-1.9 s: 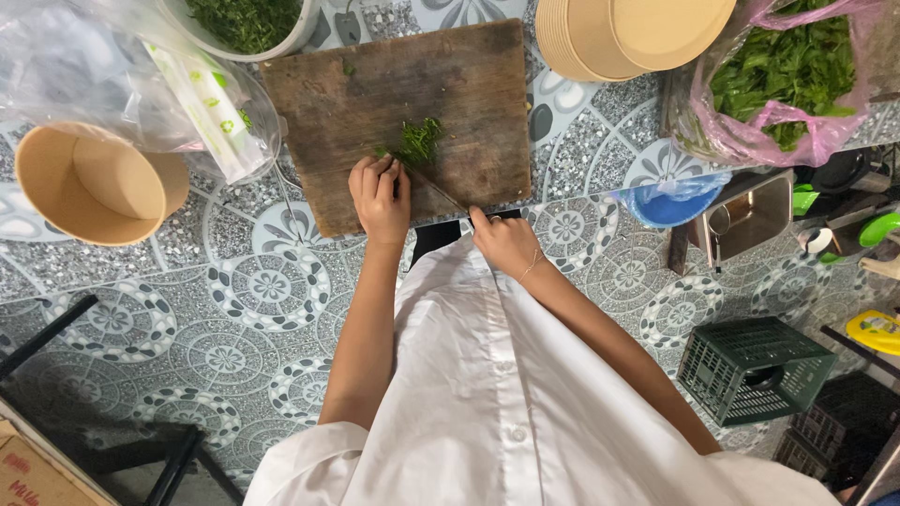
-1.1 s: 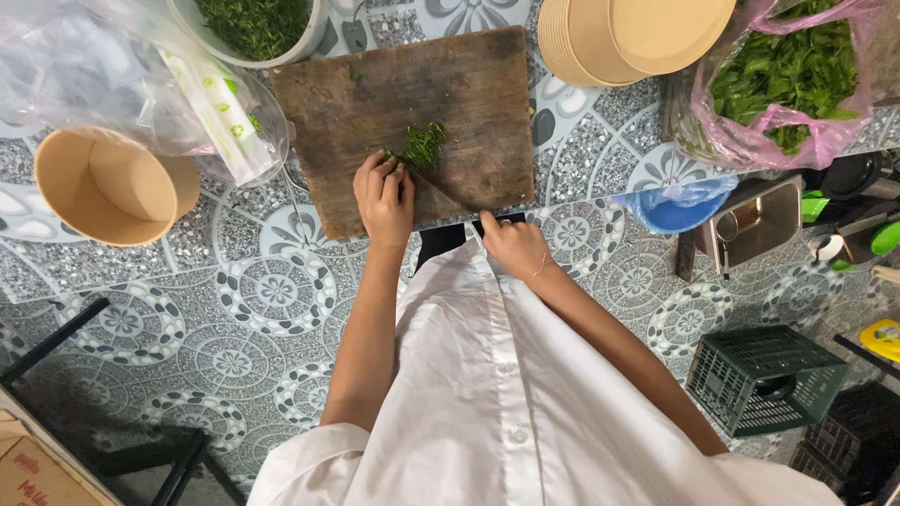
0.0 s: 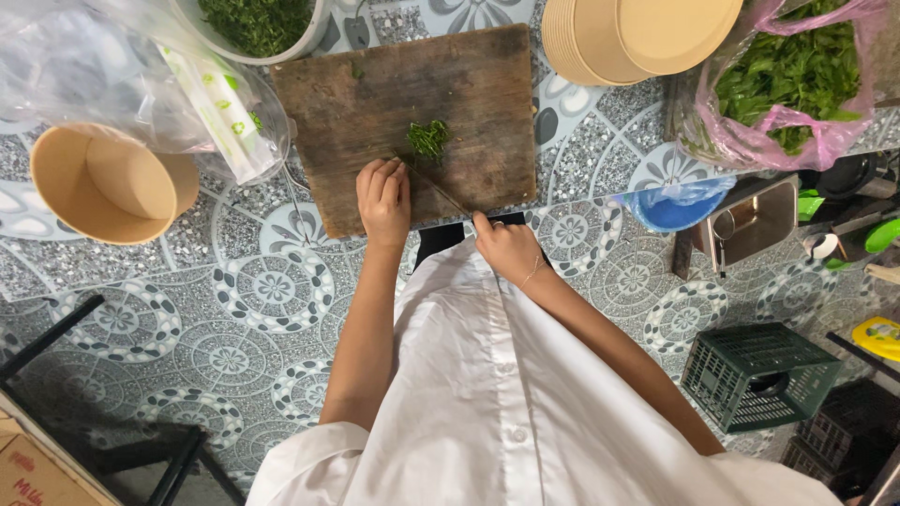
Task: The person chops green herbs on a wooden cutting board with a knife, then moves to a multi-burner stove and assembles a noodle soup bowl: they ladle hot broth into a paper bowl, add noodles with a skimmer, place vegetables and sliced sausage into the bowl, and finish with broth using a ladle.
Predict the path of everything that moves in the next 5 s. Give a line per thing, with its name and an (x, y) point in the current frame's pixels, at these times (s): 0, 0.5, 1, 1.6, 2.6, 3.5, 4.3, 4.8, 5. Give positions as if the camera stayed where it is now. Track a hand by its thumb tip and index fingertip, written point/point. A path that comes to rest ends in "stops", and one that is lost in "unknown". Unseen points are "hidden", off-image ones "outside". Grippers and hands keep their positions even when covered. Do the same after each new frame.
kitchen knife with green handle: (451, 201) (453, 200) (451, 198) (439, 190) (435, 187) (442, 192) (446, 201) stops
right hand: (482, 234)/(480, 216) (485, 233)/(484, 217) (482, 234)/(478, 214) (469, 224)/(467, 207) (465, 224)/(463, 203) (470, 227)/(470, 208) (473, 234)/(471, 214) stops

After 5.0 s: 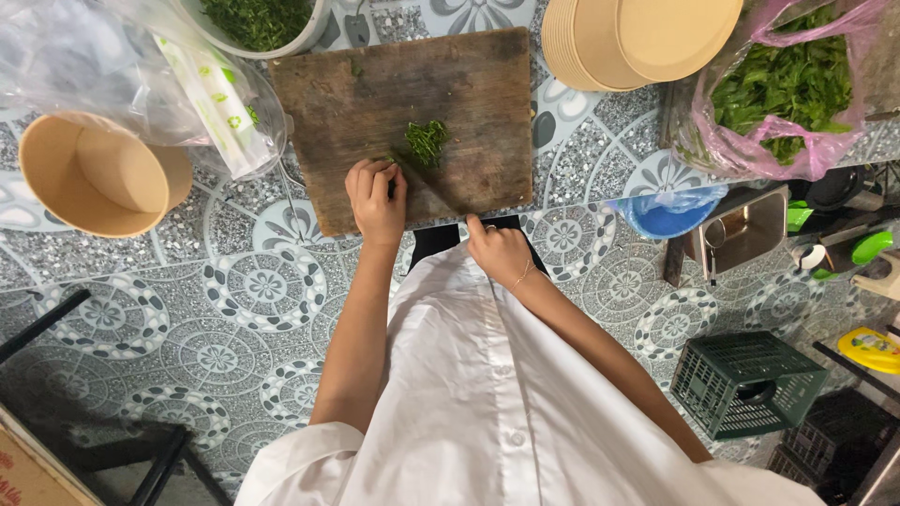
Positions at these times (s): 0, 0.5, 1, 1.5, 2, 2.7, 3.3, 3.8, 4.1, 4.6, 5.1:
kitchen knife with green handle: (447, 201) (434, 191) (442, 202) (429, 191) (443, 204) (441, 196) (430, 190) (447, 197) (437, 191) (450, 200) (446, 197)
right hand: (474, 236)/(472, 218) (461, 225)/(459, 207) (468, 233)/(466, 216) (456, 226)/(454, 207) (467, 235)/(466, 218) (467, 229)/(466, 214) (459, 225)/(458, 206) (470, 230)/(469, 211) (463, 227)/(464, 209) (474, 232)/(473, 215) (471, 230)/(469, 212)

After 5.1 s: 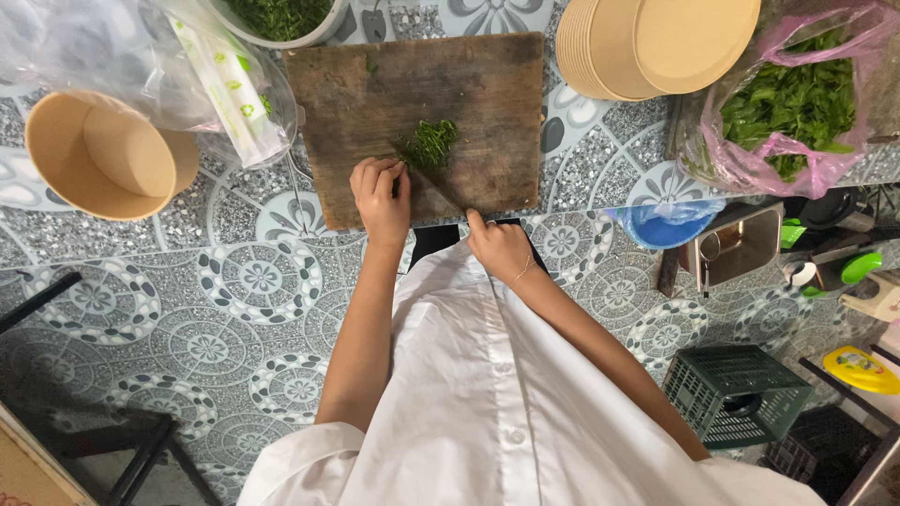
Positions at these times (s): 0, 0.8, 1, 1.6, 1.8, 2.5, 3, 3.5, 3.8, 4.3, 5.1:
kitchen knife with green handle: (450, 197) (449, 201) (447, 202) (451, 196) (450, 201) (449, 194) (432, 180) (440, 193) (429, 182) (440, 194) (439, 199)
right hand: (474, 231)/(472, 213) (473, 232)/(470, 213) (473, 232)/(471, 214) (475, 231)/(476, 213) (475, 233)/(474, 216) (471, 227)/(471, 209) (457, 217)/(458, 199) (462, 223)/(464, 208) (454, 215)/(453, 199) (463, 224)/(463, 210) (464, 230)/(464, 218)

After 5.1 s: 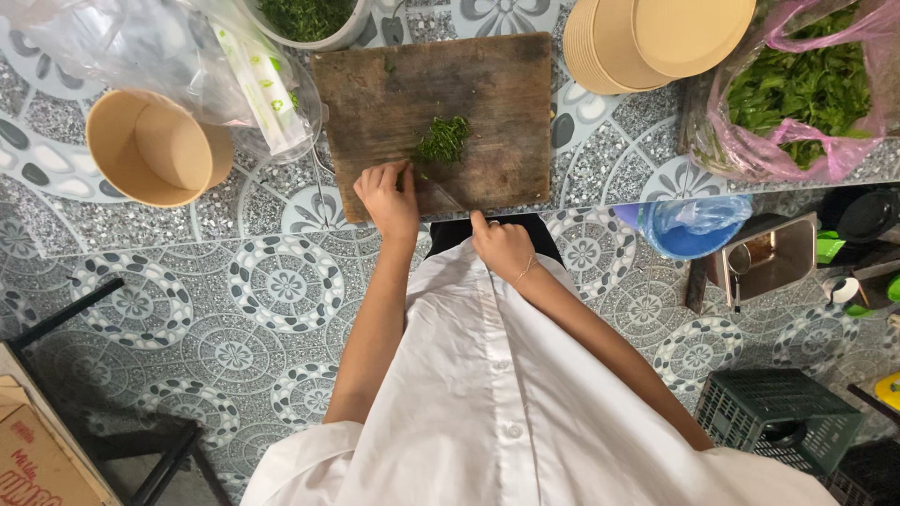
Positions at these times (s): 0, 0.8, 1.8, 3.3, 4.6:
right hand: (479, 231)/(479, 219) (479, 228)/(481, 218) (477, 231)/(476, 216) (476, 229)/(477, 218) (467, 219)/(465, 204)

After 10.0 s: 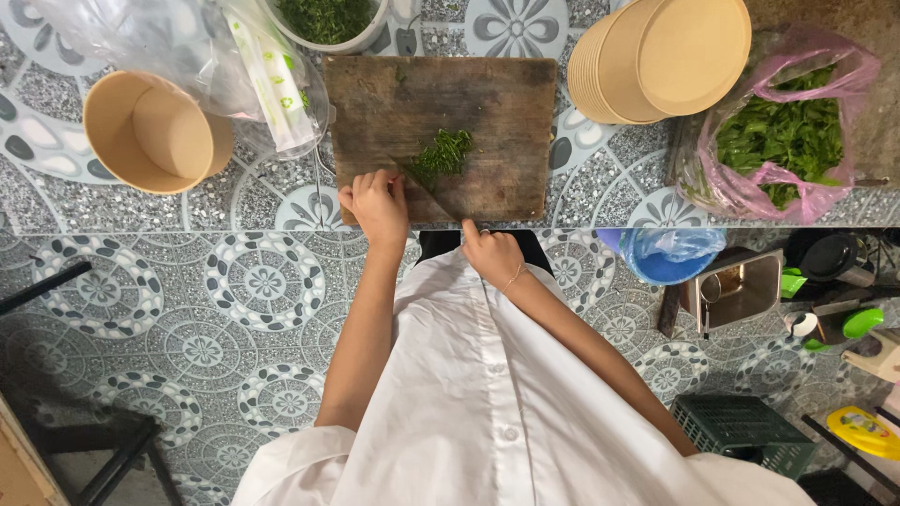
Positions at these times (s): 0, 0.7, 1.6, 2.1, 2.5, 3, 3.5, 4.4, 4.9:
kitchen knife with green handle: (446, 211) (441, 204) (435, 197) (437, 204) (439, 203) (428, 195) (432, 202) (505, 201) (490, 140)
bunch of green herbs: (411, 170) (409, 168) (409, 169) (408, 170) (407, 172) (407, 171) (407, 171) (430, 157) (430, 157)
left hand: (400, 176)/(396, 177) (398, 175)/(395, 174) (397, 176)/(395, 173) (393, 175)/(392, 175) (396, 178)/(392, 182) (395, 178)/(392, 182) (393, 176)/(391, 177) (447, 167)/(430, 136) (369, 220)/(340, 209)
right hand: (467, 239)/(467, 224) (464, 235)/(464, 219) (458, 227)/(458, 211) (460, 235)/(460, 219) (459, 234)/(461, 220) (453, 227)/(452, 208) (452, 234)/(453, 215) (527, 221)/(511, 207) (503, 178)/(509, 141)

